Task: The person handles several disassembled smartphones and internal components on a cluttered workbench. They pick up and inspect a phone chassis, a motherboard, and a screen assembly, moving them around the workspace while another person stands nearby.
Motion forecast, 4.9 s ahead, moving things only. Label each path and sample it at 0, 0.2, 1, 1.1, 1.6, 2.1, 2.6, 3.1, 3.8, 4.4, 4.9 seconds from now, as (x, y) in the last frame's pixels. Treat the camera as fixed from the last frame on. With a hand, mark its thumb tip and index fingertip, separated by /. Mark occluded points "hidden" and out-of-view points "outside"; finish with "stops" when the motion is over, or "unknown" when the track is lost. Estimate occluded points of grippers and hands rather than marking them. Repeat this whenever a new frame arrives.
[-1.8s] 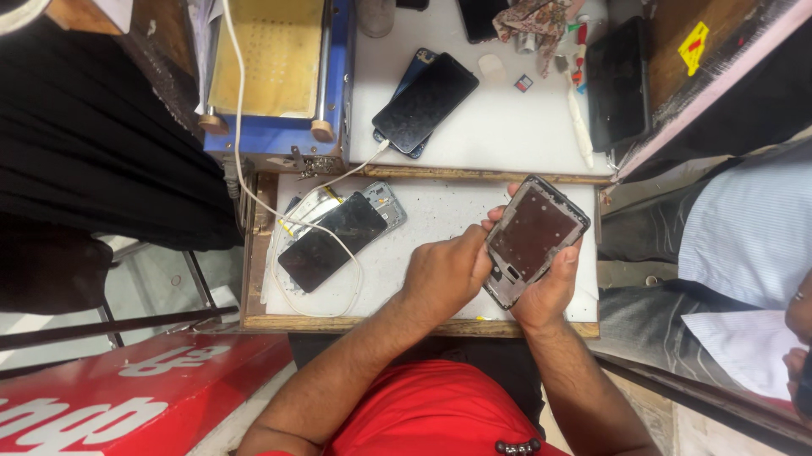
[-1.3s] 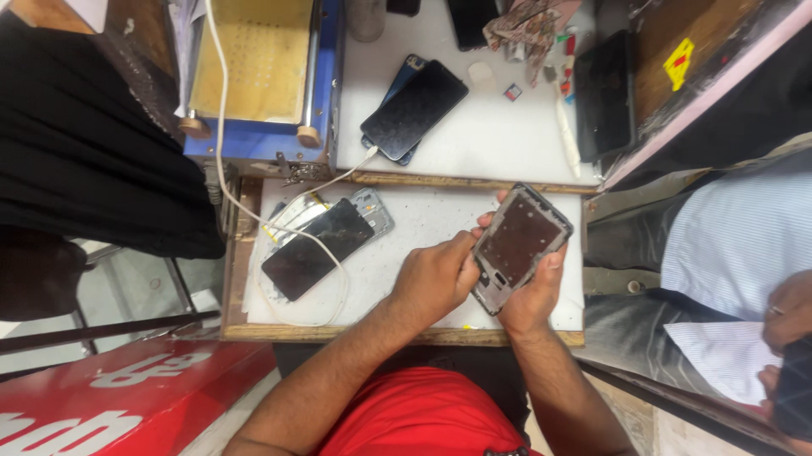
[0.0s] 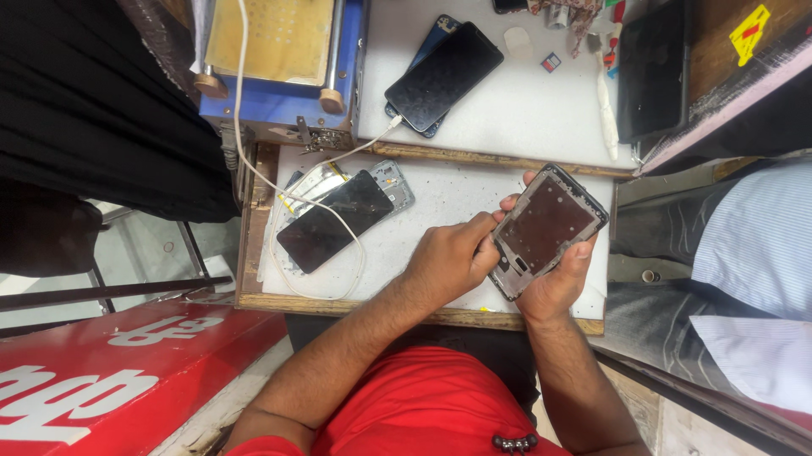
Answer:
gray phone chassis: (544, 231) (540, 230) (537, 238) (538, 240) (547, 224) (563, 219) (562, 224) (565, 230) (514, 252) (484, 268) (493, 266)
left hand: (487, 239)/(492, 225) (485, 245)/(492, 226) (484, 244)/(496, 223) (485, 244)/(497, 223) (488, 241)/(491, 227) (468, 243)/(482, 223) (498, 238)/(492, 235) (497, 246)/(496, 241) (484, 256)/(485, 242) (480, 261)/(475, 250) (482, 258)/(477, 248)
right hand: (589, 245)/(551, 181) (586, 245)/(550, 182) (586, 251)/(551, 194) (588, 251)/(552, 192) (594, 238)/(556, 171) (625, 221)/(577, 163) (615, 235)/(571, 173) (610, 255)/(579, 187) (538, 295)/(519, 227) (503, 314)/(487, 260) (518, 310)/(500, 256)

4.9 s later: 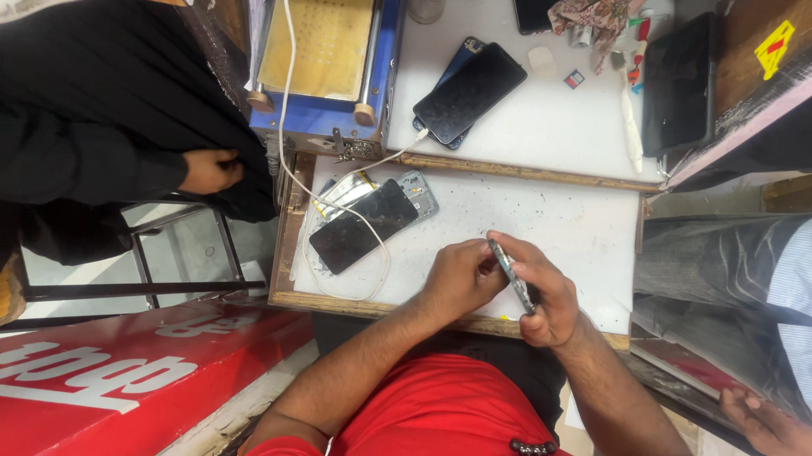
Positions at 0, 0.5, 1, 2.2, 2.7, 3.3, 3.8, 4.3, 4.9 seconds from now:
gray phone chassis: (513, 277) (505, 282) (502, 282) (528, 272) (590, 270) (519, 298) (472, 332) (505, 310) (575, 255)
left hand: (503, 271)/(498, 261) (499, 274)/(495, 264) (493, 267)/(491, 256) (501, 293)/(497, 288) (436, 255)/(425, 271) (501, 285)/(504, 277) (503, 298)/(499, 293) (506, 313)/(498, 308) (391, 280)/(387, 277)
right hand: (535, 319)/(518, 266) (525, 325)/(507, 272) (515, 326)/(500, 275) (531, 292)/(532, 235) (603, 283)/(600, 220) (538, 337)/(524, 285) (489, 372)/(471, 327) (510, 347)/(506, 293) (633, 246)/(586, 187)

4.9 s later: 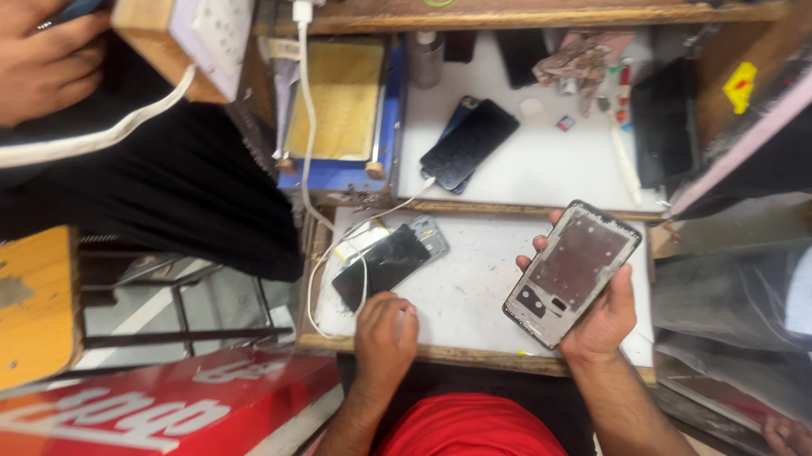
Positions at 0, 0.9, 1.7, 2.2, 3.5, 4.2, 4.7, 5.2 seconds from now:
gray phone chassis: (572, 274) (400, 256) (394, 269) stops
phone body with blue motherboard: (469, 144) (469, 144) (495, 139) (515, 154) (435, 258) (549, 257) (546, 263) (545, 274)
black phone screen assembly: (469, 143) (469, 143) (495, 137) (515, 153) hidden hidden hidden hidden
white charging cable: (334, 229) (334, 229) (334, 229) (347, 245) (339, 263) (350, 250) (345, 239) (345, 252)
left hand: (409, 309)/(405, 307) (402, 289)/(401, 257) (494, 173)/(484, 136) (509, 200)/(503, 157) (401, 265)/(450, 241) (485, 297)/(481, 284) (488, 296)/(481, 283) (470, 336)/(466, 302)
right hand: (628, 265)/(583, 215) (500, 316)/(502, 276) (534, 332)/(523, 316) (545, 322)/(533, 302) (510, 196)/(485, 152) (555, 271)/(549, 265) (555, 275)/(551, 265) (555, 288)/(546, 273)

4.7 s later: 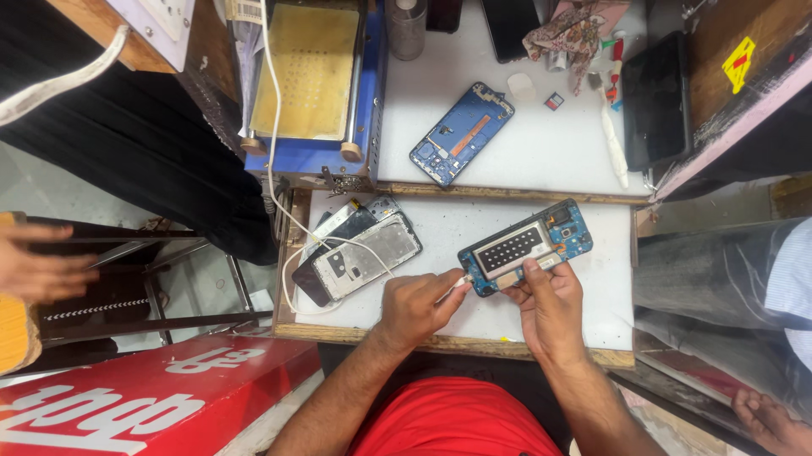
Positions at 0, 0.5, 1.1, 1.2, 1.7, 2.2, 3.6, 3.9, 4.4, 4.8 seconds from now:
phone body with blue motherboard: (525, 248) (524, 260) (551, 265) (551, 270) (516, 280) (506, 256) (501, 295) (497, 302) (501, 302) (489, 297)
black phone screen assembly: hidden hidden (553, 263) (553, 268) (513, 280) (505, 256) (506, 297) (502, 303) (508, 305) (498, 299)
left hand: (467, 286)/(459, 273) (448, 330)/(444, 295) (545, 326)/(542, 285) (541, 324)/(538, 281) (513, 272)/(497, 216) (512, 266)/(494, 225) (470, 267)/(468, 249) (465, 278)/(465, 261) (474, 292)/(471, 276) (460, 277)/(466, 275)
right hand: (535, 261)/(531, 249) (535, 274)/(526, 258) (569, 261)/(539, 219) (601, 254)/(536, 221) (540, 276)/(498, 242) (521, 271)/(505, 228) (505, 265)/(476, 253) (500, 272)/(474, 264) (502, 274)/(471, 255) (502, 256)/(476, 247)

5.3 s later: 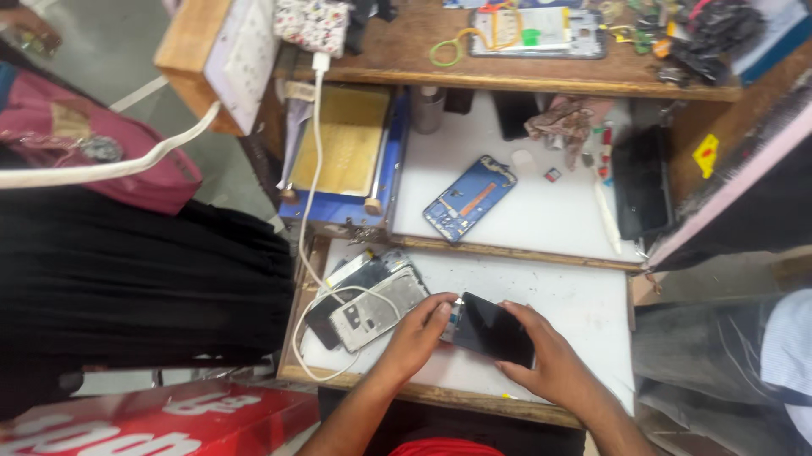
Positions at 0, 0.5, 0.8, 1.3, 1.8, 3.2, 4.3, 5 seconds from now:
phone body with blue motherboard: (467, 328) (494, 338) (494, 333) (492, 330) (494, 329) (501, 329) (501, 329) (506, 336)
black phone screen assembly: (495, 331) (571, 363) (566, 364) (554, 357) (551, 352) (590, 124) (591, 118) (591, 118)
left hand: (451, 309)/(458, 301) (491, 355)/(492, 344) (489, 368)/(499, 351) (491, 377)/(500, 352) (498, 360)/(501, 355) (489, 373)/(494, 362) (471, 234)/(469, 228) (477, 194)/(481, 182)
right hand: (503, 369)/(511, 304) (549, 390)/(580, 319) (542, 394)/(576, 324) (536, 389)/(568, 319) (535, 386)/(567, 318) (608, 108)/(598, 106) (609, 278)/(606, 261) (498, 362)/(492, 316)

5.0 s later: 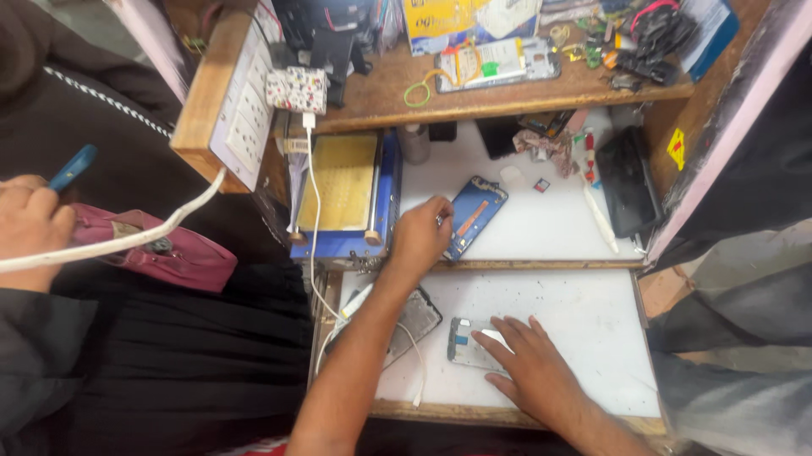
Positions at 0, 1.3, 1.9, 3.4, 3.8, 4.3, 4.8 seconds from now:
phone body with blue motherboard: (488, 347) (510, 283) (500, 275) (501, 291) (499, 283) (516, 314) (532, 329)
left hand: (446, 219)/(447, 207) (467, 337)/(469, 326) (472, 331)/(474, 319) (443, 368)/(443, 357) (463, 374)/(465, 363) (496, 350)/(506, 340) (530, 147)/(536, 122)
right hand: (491, 375)/(478, 330) (524, 303)/(521, 266) (495, 333)/(509, 272) (512, 320)/(506, 283) (507, 318)/(507, 275) (519, 345)/(511, 347) (528, 353)/(522, 358)

